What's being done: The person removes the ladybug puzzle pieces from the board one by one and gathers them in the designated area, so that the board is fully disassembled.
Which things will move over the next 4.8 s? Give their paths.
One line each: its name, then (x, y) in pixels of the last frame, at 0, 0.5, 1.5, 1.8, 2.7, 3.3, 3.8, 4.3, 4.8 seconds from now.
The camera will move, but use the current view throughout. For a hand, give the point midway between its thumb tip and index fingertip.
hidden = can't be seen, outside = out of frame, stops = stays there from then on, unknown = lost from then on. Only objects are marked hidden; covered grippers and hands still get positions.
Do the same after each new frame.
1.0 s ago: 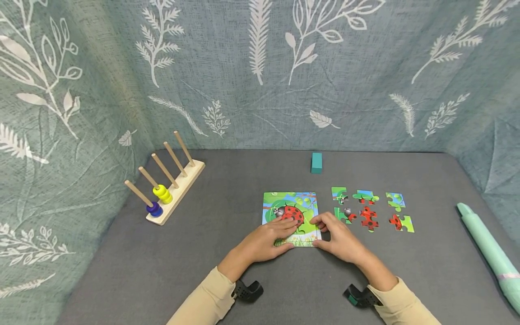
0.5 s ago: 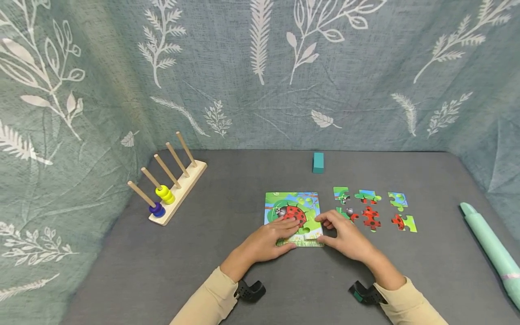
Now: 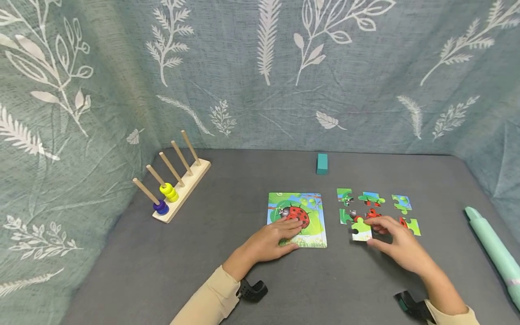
lime green and white corner puzzle piece: (362, 231) (408, 243) (413, 250) stops
green and white edge puzzle piece: (300, 240) (300, 240) (300, 240) (300, 240) (300, 240) (296, 240) (296, 238) (303, 235) (350, 237)
left hand: (290, 235) (290, 235) (290, 235) (289, 233) (274, 232) unknown
right hand: (350, 230) (398, 241) (399, 239) (374, 231) (291, 230) (288, 233) (288, 232) (294, 231) (339, 234)

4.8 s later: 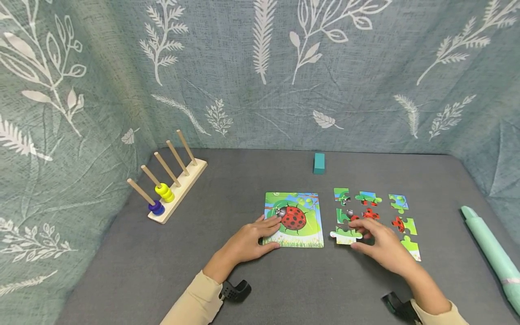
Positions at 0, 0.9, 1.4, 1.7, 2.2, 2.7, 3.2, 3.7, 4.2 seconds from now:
green and white edge puzzle piece: (346, 237) (377, 246) stops
dark green and white corner puzzle piece: (274, 238) (274, 238) (274, 238) (274, 238) (274, 238) (274, 238) (273, 237) (275, 233) (313, 231)
right hand: (336, 233) (365, 241) (341, 228) (313, 224) (273, 225) (270, 232) (268, 230) (269, 226) (304, 227)

